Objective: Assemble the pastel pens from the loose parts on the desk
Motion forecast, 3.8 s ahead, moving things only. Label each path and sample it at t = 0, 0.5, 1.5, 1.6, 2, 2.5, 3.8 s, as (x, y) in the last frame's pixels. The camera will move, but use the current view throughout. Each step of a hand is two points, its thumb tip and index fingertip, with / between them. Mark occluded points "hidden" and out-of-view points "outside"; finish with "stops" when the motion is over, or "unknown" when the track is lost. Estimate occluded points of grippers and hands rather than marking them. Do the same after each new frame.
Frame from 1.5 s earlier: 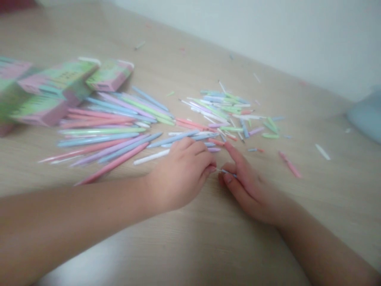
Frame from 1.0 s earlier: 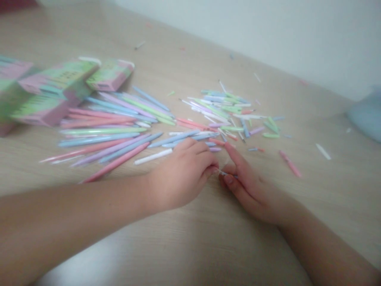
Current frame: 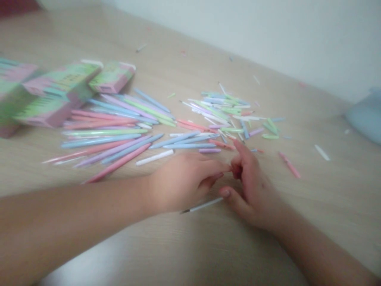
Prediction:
thin white pen refill: (203, 206) (208, 240) (230, 154) (230, 154) (230, 154) (234, 158) (240, 165)
left hand: (217, 178)/(225, 179) (213, 168)/(226, 169) (215, 156)/(227, 157) (215, 157)/(227, 156) (215, 162)/(233, 155) (211, 160)/(223, 164) (213, 162)/(222, 167)
right hand: (219, 190)/(231, 142) (220, 247)/(221, 235) (227, 183)/(222, 165) (231, 179)/(229, 162) (222, 187)/(214, 172) (247, 161)/(240, 154) (213, 103)/(214, 93)

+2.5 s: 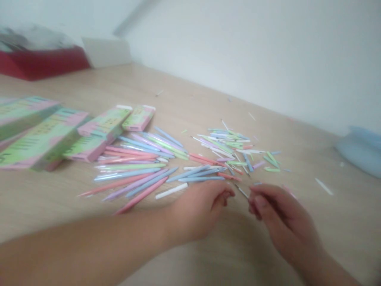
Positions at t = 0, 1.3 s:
thin white pen refill: (244, 195) (250, 202)
right hand: (256, 198)/(249, 191) (218, 137)/(218, 129)

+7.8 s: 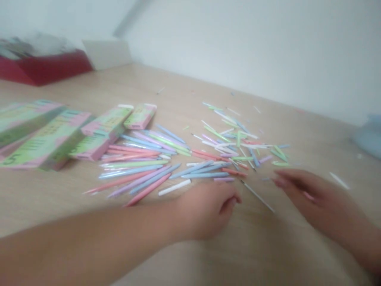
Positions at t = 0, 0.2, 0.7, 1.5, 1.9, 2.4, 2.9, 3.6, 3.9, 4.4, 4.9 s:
thin white pen refill: (259, 197) (259, 197) (259, 197) (259, 197) (259, 197) (259, 197) (259, 197) (259, 197) (259, 197) (252, 191) (248, 185)
light blue pen cap: hidden hidden hidden hidden hidden hidden hidden (268, 154) (328, 235) (256, 177) (236, 153)
light blue pen barrel: hidden hidden hidden hidden hidden hidden hidden hidden (265, 179) (265, 179) (256, 165)
left hand: (231, 201)/(240, 204) (231, 202)/(240, 204) (232, 205)/(241, 206) (234, 219)/(241, 213) (238, 220)/(241, 214) (234, 211)/(241, 209) (232, 206)/(240, 206) (230, 204)/(239, 208) (229, 204)/(238, 208) (231, 203)/(239, 207) (231, 202)/(240, 204)
right hand: (279, 183)/(272, 177) (241, 141)/(235, 139) (227, 136)/(223, 132) (226, 113)/(228, 110) (217, 115)/(218, 114) (218, 129)/(213, 129) (221, 143)/(218, 146) (257, 160)/(255, 153) (297, 245)/(307, 222) (240, 193)/(246, 174) (230, 153)/(229, 151)

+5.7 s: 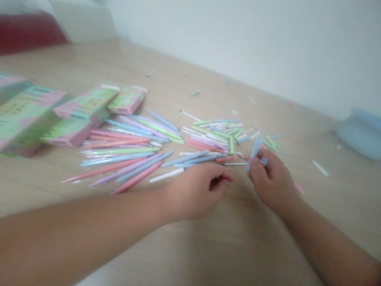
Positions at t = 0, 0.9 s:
light blue pen cap: (263, 161) (252, 220)
light blue pen barrel: (254, 153) (238, 207)
right hand: (249, 157)/(249, 165) (220, 207)/(220, 200)

